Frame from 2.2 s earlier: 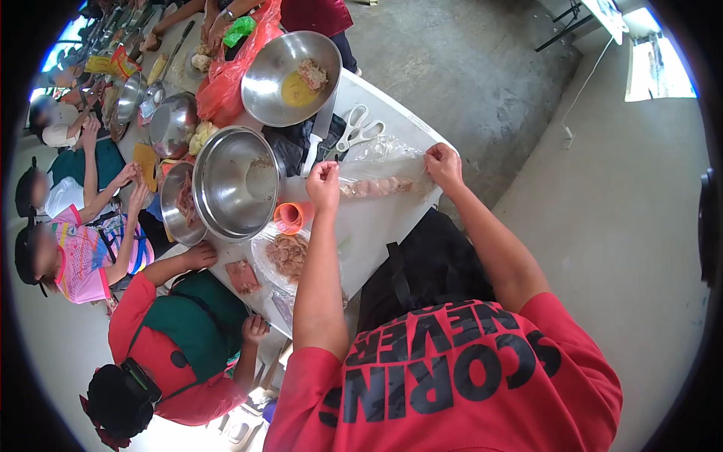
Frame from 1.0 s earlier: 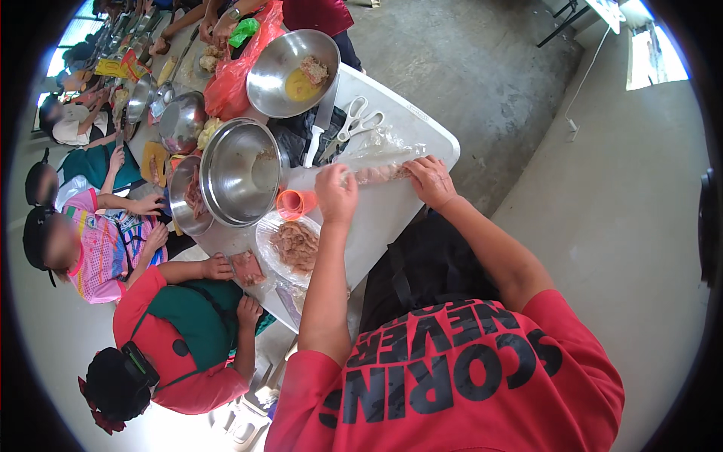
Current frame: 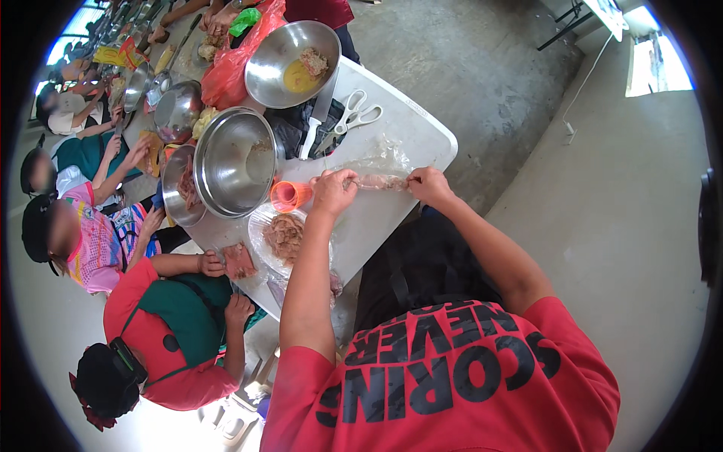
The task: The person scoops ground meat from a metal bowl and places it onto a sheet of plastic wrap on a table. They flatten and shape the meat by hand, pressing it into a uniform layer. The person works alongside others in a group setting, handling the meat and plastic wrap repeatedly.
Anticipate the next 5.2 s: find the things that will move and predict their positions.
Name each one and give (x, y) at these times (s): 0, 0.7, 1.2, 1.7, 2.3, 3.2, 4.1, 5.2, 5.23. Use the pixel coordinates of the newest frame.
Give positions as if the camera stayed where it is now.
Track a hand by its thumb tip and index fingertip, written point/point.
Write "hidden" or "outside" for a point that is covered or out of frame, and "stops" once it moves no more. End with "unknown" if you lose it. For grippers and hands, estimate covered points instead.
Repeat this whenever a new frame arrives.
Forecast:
meat roll in clear plastic wrap: (381, 182) (394, 177) (398, 177) (396, 173) (386, 172) (381, 163) (381, 174) stops
left hand: (354, 184)/(353, 176) (375, 162)/(370, 154) (375, 156)/(369, 148) (370, 155)/(360, 148) (344, 143)/(345, 142) (325, 128)/(316, 124) (368, 185)/(367, 170) (370, 168)/(366, 160) (371, 169)/(367, 161)
right hand: (412, 182)/(408, 182) (408, 154)/(410, 154) (415, 127)/(412, 126) (417, 121)/(411, 120) (423, 115)/(416, 114) (424, 120)/(422, 111) (406, 177)/(401, 171) (395, 177)/(386, 170) (396, 175)/(386, 167)

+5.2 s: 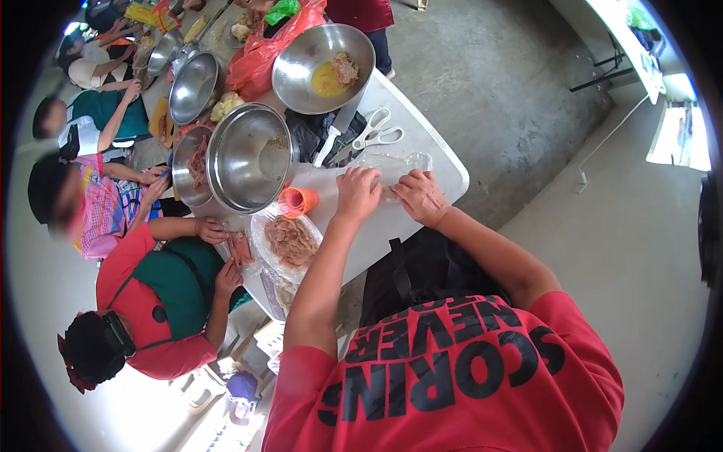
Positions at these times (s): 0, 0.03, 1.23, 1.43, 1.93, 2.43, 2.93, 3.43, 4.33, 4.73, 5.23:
meat roll in clear plastic wrap: (387, 192) (388, 191) (375, 161) (385, 170) (381, 189) (351, 215) (341, 242) (357, 243) (377, 186) stops
left hand: (381, 186)/(378, 178) (381, 188)/(379, 179) (388, 192)/(385, 187) (387, 176)/(390, 170) (369, 182)/(372, 180) (338, 204)/(339, 197) (320, 232)/(329, 222) (339, 227)/(344, 221) (360, 185)/(358, 181) (344, 199)/(342, 199) (262, 198)/(260, 191)
right hand: (403, 200)/(396, 192) (404, 198)/(396, 189) (399, 169)/(388, 152) (397, 177)/(396, 164) (386, 196)/(384, 178) (362, 219)/(362, 214) (356, 245)/(356, 241) (366, 243)/(362, 238) (389, 196)/(383, 179) (392, 191)/(385, 174) (377, 151)/(362, 142)

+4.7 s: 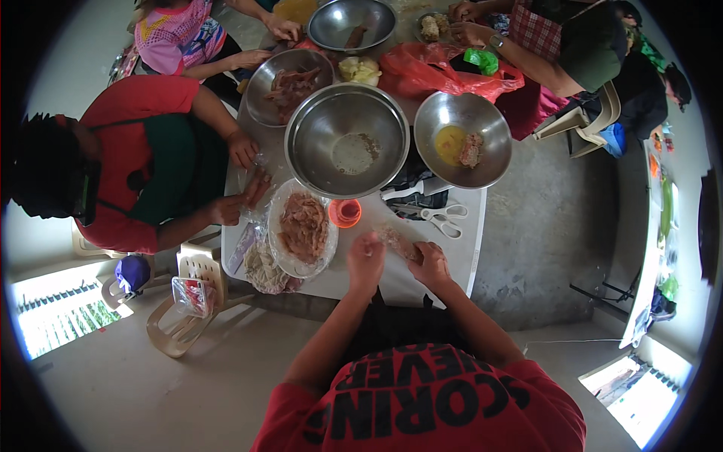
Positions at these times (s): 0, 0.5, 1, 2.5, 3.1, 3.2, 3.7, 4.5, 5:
large steel mixing bowl: (347, 140) (348, 140) (354, 136) (379, 178) (342, 185) (355, 197) (361, 196) (378, 183) (397, 150)
small clump of ground meat scraps: hidden hidden (377, 129) hidden hidden hidden (366, 162) (371, 160) (328, 155)
left hand: (377, 240)/(375, 238) (313, 170)/(316, 162) (305, 167)/(299, 132) (295, 195)/(290, 170) (265, 207)/(258, 178) (274, 209)/(262, 171) (297, 202)/(277, 151) (305, 184)/(291, 134) (307, 157)/(302, 122)
right hand: (409, 262)/(415, 245) (438, 236)/(436, 221) (388, 161)/(374, 136) (337, 184)/(318, 159) (330, 180)/(318, 158) (333, 180)/(317, 158) (386, 170)/(377, 137) (372, 184)/(368, 167) (336, 157)/(329, 149)

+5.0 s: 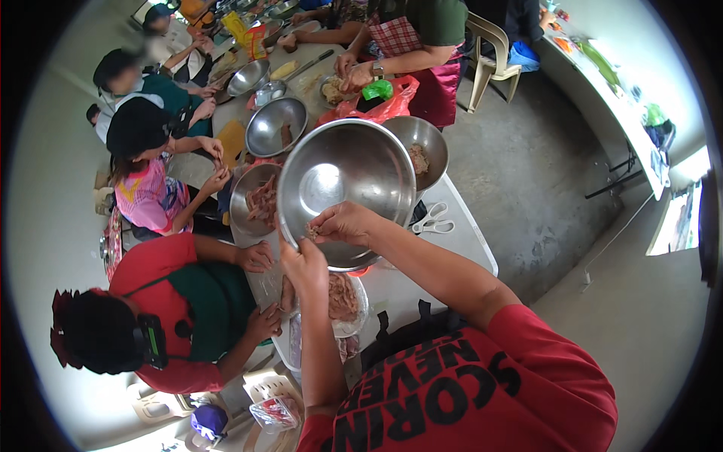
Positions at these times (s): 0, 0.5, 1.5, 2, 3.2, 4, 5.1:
meat roll in clear plastic wrap: (414, 266) (414, 266) (414, 266) (414, 266) (414, 266) (419, 265) (430, 271)
large steel mixing bowl: (347, 193) (317, 190) (305, 196) (308, 193) (323, 204) (324, 210) (322, 213)
small clump of ground meat scraps: (314, 231) (398, 151) (393, 165) hidden hidden hidden hidden
left hand: (300, 238)/(283, 217) (285, 243)/(277, 230) (281, 254)/(275, 243) (293, 244)/(270, 225) (305, 237)/(303, 227) (313, 243)/(314, 239) (404, 268)/(405, 262)
right hand: (320, 228)/(312, 226) (399, 147)/(393, 146) (394, 161)/(393, 160) (385, 154)/(377, 150) (397, 206)/(392, 198) (436, 270)/(431, 257) (444, 281)/(439, 263)

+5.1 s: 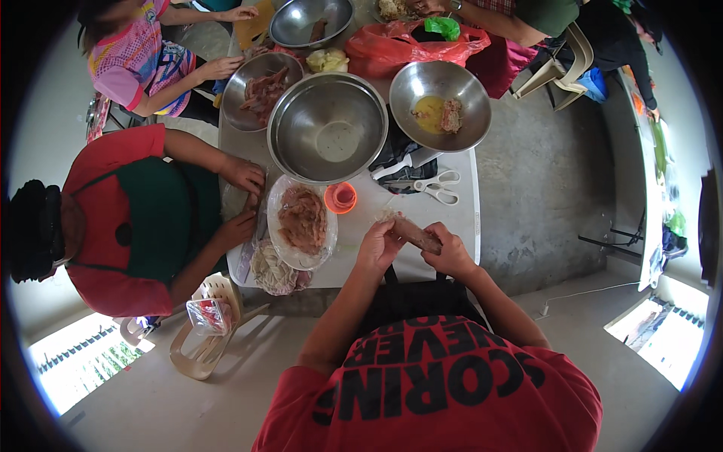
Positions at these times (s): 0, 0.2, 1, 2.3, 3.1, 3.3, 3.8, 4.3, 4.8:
meat roll in clear plastic wrap: (415, 235) (416, 225) (339, 143) (333, 152) stops
left hand: (390, 219)/(393, 213) (388, 205)/(391, 196) (315, 136)/(314, 131) (320, 260)/(311, 249) (295, 265)/(291, 257) (295, 256)/(292, 245) (296, 247)/(295, 245) stops
right hand: (425, 252)/(428, 232) (427, 246)/(432, 222) (362, 151)/(357, 139) (428, 220)/(427, 215) (395, 256)/(395, 252) (373, 266)/(374, 262) (333, 257)/(329, 246) (326, 265)/(324, 260) (324, 266)/(323, 262)

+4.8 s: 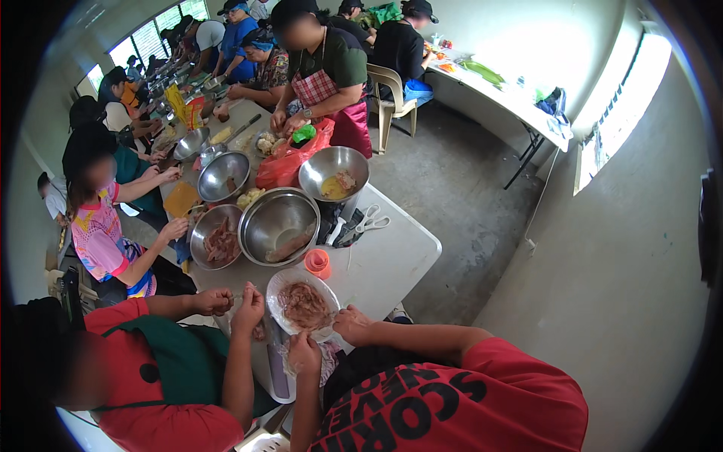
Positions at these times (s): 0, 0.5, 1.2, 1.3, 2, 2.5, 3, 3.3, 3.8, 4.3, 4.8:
left hand: (308, 339)/(307, 335) (309, 337)/(307, 336) (304, 343)/(301, 338) (302, 342)/(300, 340) (304, 343)/(302, 347) (312, 347)/(310, 352) (312, 347)/(314, 347) (310, 348)/(314, 348) (306, 335)/(309, 336) (307, 347)/(306, 348) (321, 351)/(322, 351)
right hand: (343, 333)/(340, 331) (316, 327)/(317, 339) (317, 328)/(318, 328) (317, 328)/(317, 329) (318, 332)/(320, 329) (318, 328)/(318, 330) (321, 325)/(323, 323) (321, 322)/(324, 318) (327, 335)/(327, 330) (370, 275)/(370, 271) (353, 259)/(352, 258)

